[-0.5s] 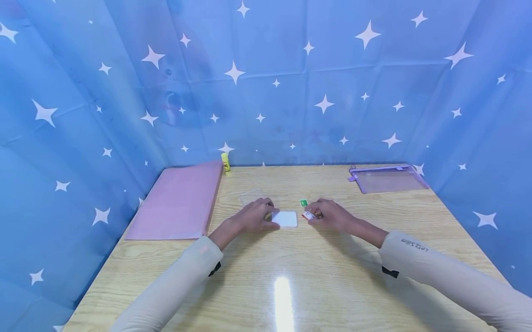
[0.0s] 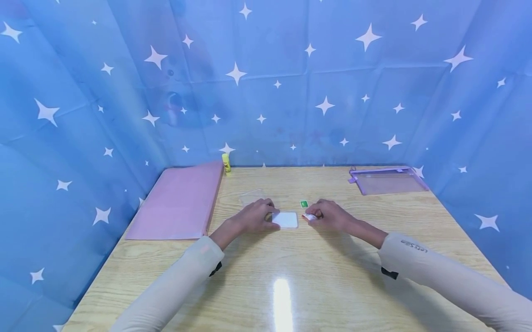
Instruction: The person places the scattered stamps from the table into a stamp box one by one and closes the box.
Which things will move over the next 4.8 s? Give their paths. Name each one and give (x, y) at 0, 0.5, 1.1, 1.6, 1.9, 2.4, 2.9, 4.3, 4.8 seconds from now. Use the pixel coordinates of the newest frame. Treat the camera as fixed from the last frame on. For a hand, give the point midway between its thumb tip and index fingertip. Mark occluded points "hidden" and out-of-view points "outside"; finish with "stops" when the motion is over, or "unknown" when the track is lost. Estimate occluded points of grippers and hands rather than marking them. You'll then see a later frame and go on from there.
red and white stamp: (309, 217) (307, 216) (305, 215) (294, 212) (287, 215) (282, 217) stops
right hand: (315, 218) (315, 217) (313, 211) (302, 209) (295, 211) (290, 215) (287, 220) (302, 204) (309, 200)

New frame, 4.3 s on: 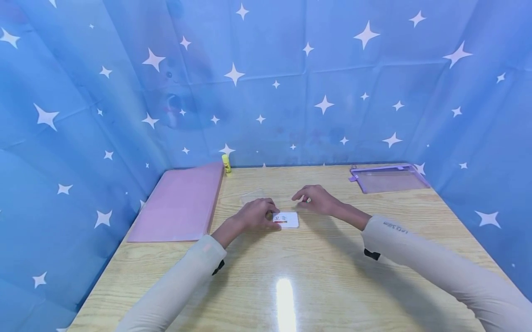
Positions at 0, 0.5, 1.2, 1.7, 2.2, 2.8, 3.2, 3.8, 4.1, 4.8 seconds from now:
right hand: (302, 203) (309, 200) (309, 204) stops

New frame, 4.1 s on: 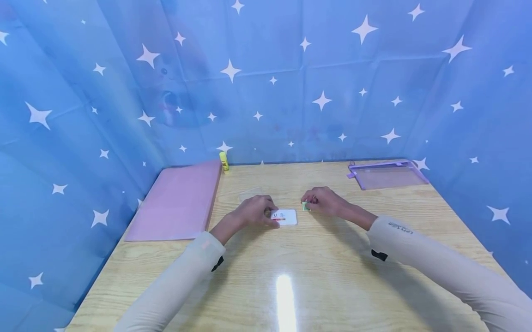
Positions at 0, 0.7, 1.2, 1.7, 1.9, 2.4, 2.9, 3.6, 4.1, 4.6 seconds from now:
green stamp: (305, 206) (302, 206) (294, 211) (291, 214) stops
left hand: (284, 218) (284, 218) (285, 218) (284, 218) (285, 218) (285, 218) (285, 218) (282, 213) (268, 200) (255, 197)
right hand: (311, 204) (308, 203) (299, 207) (296, 212) (296, 213) (297, 215) (297, 215) (296, 207) (284, 197) (272, 192)

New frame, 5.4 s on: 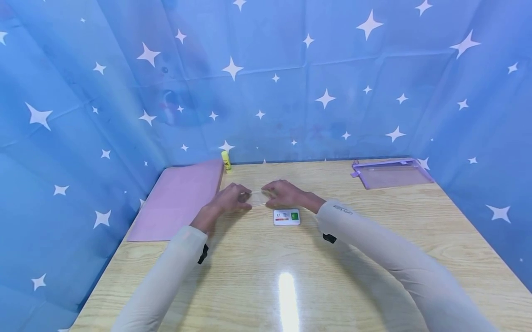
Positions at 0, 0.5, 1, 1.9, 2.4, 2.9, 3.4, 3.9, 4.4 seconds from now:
clear plastic box lid: (258, 197) (260, 199) (269, 197) (284, 209) (288, 215) stops
left hand: (258, 200) (260, 203) (270, 199) (283, 211) (285, 215) (285, 218) stops
right hand: (270, 197) (272, 200) (284, 198) (297, 209) (301, 215) (300, 218) stops

